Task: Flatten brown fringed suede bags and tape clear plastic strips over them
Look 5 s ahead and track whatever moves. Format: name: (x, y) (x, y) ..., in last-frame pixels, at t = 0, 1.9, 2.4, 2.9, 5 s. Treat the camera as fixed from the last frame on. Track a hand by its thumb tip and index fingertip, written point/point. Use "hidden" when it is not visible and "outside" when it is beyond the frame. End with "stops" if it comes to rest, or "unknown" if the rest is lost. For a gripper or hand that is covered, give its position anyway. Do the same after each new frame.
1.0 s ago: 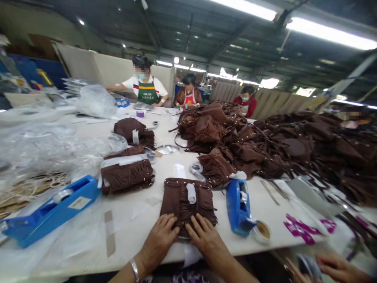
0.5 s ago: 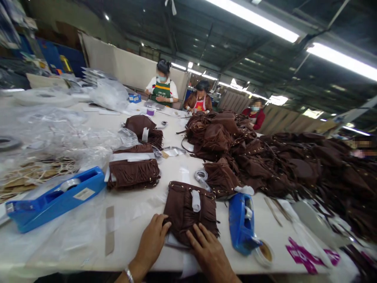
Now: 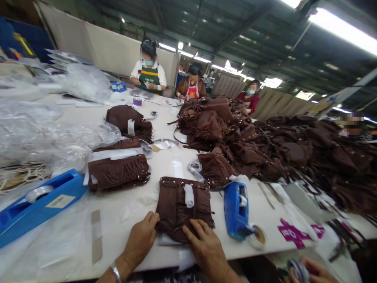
brown fringed suede bag: (184, 209) (184, 188) stops
clear plastic strip: (177, 171) (178, 175) (177, 172) (177, 165) (175, 163)
right hand: (192, 240)/(184, 228) (177, 168)/(178, 163) (177, 160)/(178, 159) (182, 153)/(181, 153) (206, 187)/(208, 174)

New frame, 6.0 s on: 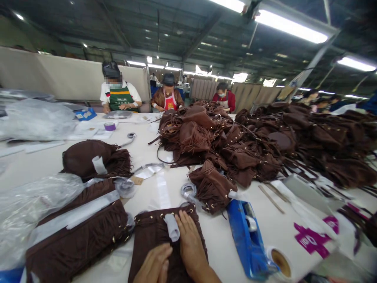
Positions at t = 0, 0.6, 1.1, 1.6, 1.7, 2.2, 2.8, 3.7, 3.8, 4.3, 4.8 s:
brown fringed suede bag: (168, 245) (166, 248) (166, 254) (167, 254) stops
left hand: (165, 256)/(170, 239) (166, 246)/(162, 224) outside/(180, 265) outside/(180, 263) outside/(180, 262) outside/(182, 261) outside/(174, 269) outside/(116, 282) outside (167, 275)/(179, 252) (143, 261)/(137, 243)
right hand: (186, 233)/(176, 215) (184, 232)/(175, 215) (183, 229)/(175, 216) outside outside outside (194, 266)/(188, 252) (190, 267)/(178, 247) stops

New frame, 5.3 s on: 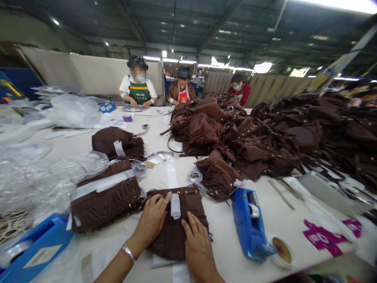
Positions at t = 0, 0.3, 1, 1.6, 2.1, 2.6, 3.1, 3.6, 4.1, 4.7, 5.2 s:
brown fringed suede bag: (174, 222) (175, 222) (174, 223) (173, 222) (173, 223) (171, 222) (171, 214) (172, 216) (172, 216) (172, 219) (174, 223)
clear plastic strip: (171, 177) (171, 177) (171, 177) (171, 177) (171, 177) (171, 177) (171, 177) (171, 177) (171, 177) (171, 177) outside
left hand: (163, 210)/(170, 193) (146, 218)/(143, 218) (177, 229)/(169, 207) (178, 231)/(169, 207) (178, 231)/(169, 207) (178, 231)/(170, 208) (174, 230)/(175, 208) (173, 226)/(174, 207) (172, 223)/(175, 206) (179, 231)/(173, 205) (180, 233)/(174, 207)
right hand: (191, 238)/(182, 221) (191, 238)/(182, 221) (192, 238)/(182, 222) (182, 203)/(183, 198) (186, 201)/(180, 194) (180, 217)/(172, 203) (176, 208)/(172, 199) (172, 195)/(172, 194) (174, 166)/(170, 163) outside outside

